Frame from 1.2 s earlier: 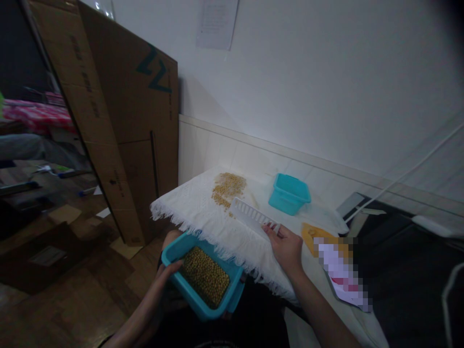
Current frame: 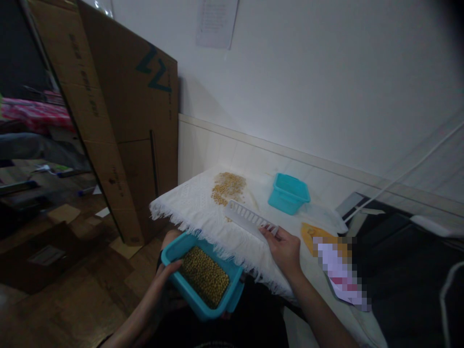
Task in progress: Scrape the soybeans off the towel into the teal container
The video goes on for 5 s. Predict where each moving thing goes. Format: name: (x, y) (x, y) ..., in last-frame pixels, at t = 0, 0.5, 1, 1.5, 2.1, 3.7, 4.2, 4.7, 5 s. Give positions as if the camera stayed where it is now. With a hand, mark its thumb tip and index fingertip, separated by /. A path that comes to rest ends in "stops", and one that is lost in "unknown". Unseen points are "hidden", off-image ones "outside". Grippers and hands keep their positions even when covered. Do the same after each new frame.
grey slotted plastic scraper: (251, 220) (251, 220) (251, 219) (246, 226) (247, 225) (251, 207) (249, 208) stops
right hand: (260, 227)/(261, 233) (259, 225)/(260, 231) (259, 225)/(259, 230) (255, 231)/(254, 232) (257, 232)/(255, 233) (260, 211)/(261, 219) (259, 213)/(261, 221) stops

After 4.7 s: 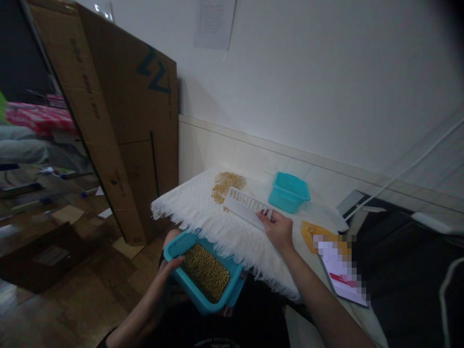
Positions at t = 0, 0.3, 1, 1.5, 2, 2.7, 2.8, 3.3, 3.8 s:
grey slotted plastic scraper: (247, 207) (246, 208) (241, 209) (237, 212) (235, 215) (230, 233) (228, 241) (244, 204) (242, 203)
right hand: (257, 212)/(259, 220) (255, 213)/(258, 222) (249, 216)/(254, 226) (246, 218)/(248, 225) (244, 221)/(241, 222) (240, 238)/(235, 238) (240, 241)/(235, 242) (253, 208)/(253, 213) (251, 208)/(252, 213)

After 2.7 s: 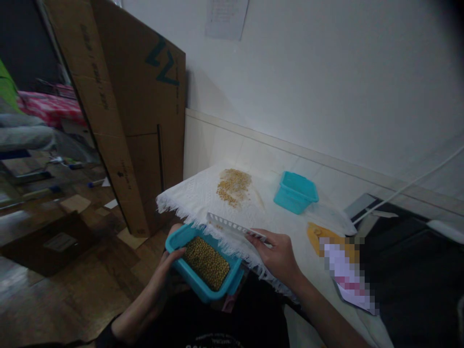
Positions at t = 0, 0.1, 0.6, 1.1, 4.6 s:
grey slotted plastic scraper: (236, 230) (234, 239) (250, 201) (248, 201) (242, 203)
right hand: (246, 236)/(241, 236) (246, 239)/(241, 240) (259, 206)/(259, 211) (257, 206)/(258, 211) (249, 211)/(248, 212)

